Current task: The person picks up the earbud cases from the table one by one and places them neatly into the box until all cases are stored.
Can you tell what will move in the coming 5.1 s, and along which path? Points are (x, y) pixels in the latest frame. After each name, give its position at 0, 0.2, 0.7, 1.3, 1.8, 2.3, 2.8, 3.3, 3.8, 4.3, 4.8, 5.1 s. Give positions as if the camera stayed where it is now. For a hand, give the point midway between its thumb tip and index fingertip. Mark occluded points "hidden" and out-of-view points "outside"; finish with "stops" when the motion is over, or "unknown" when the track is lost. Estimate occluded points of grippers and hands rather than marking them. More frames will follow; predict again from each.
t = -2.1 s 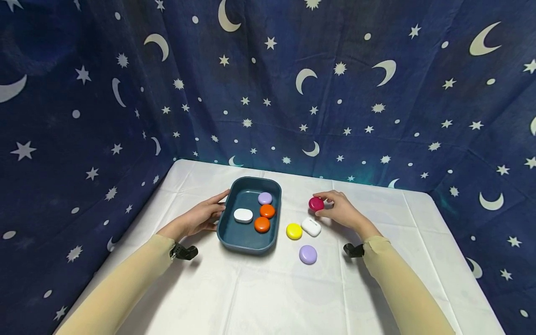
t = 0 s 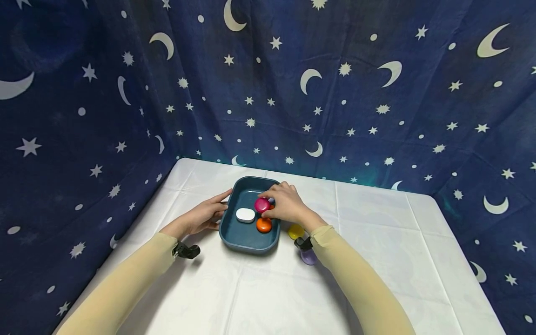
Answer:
white rectangular earbud case: (313, 227) (313, 227) (313, 227) (313, 227) (313, 227) (313, 227) (314, 227) (313, 227) (314, 226) (317, 217) (305, 200) (289, 198)
right hand: (261, 207) (263, 202) (280, 193) (302, 200) (312, 215) (316, 224) (315, 228) (313, 228) (314, 229) (317, 219) (306, 202) (290, 200)

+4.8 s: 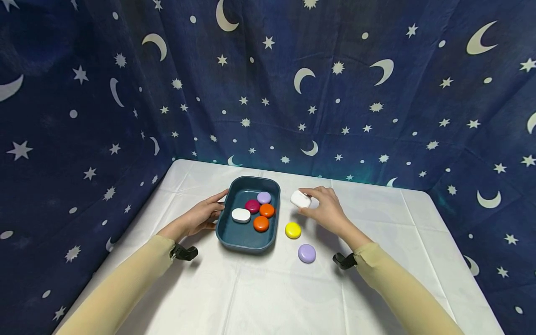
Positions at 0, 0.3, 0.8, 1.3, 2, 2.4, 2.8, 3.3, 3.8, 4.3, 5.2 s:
white rectangular earbud case: (301, 199) (284, 197) (263, 202) (250, 220) (240, 235) stops
right hand: (301, 201) (285, 199) (262, 204) (249, 224) (258, 207) (269, 201) (279, 198) (289, 202) (294, 218) (294, 230) (293, 233)

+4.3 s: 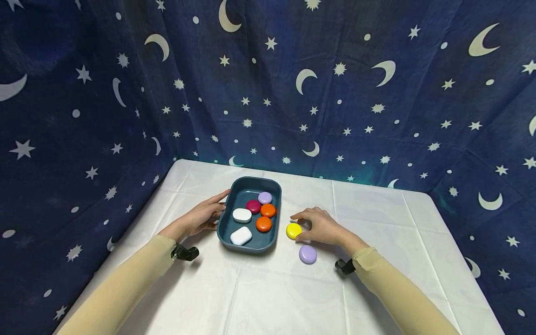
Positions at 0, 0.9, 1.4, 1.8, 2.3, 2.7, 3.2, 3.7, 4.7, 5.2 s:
yellow round earbud case: (294, 231) (294, 231) (294, 231) (297, 212) (277, 201) (265, 204) (260, 208) (256, 216) stops
right hand: (295, 231) (294, 234) (294, 234) (296, 214) (277, 204) (264, 206) (260, 210) (281, 198) (300, 229) (306, 246)

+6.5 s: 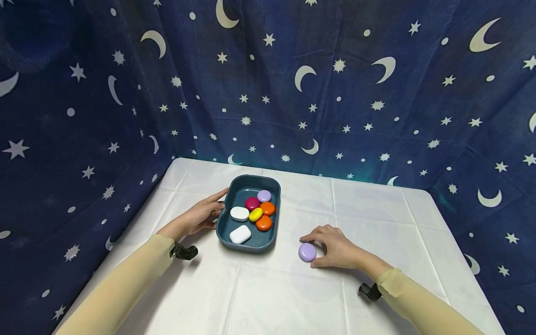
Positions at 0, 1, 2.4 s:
lavender round earbud case: (307, 252) (288, 209) (246, 203)
right hand: (307, 255) (287, 212) (246, 199)

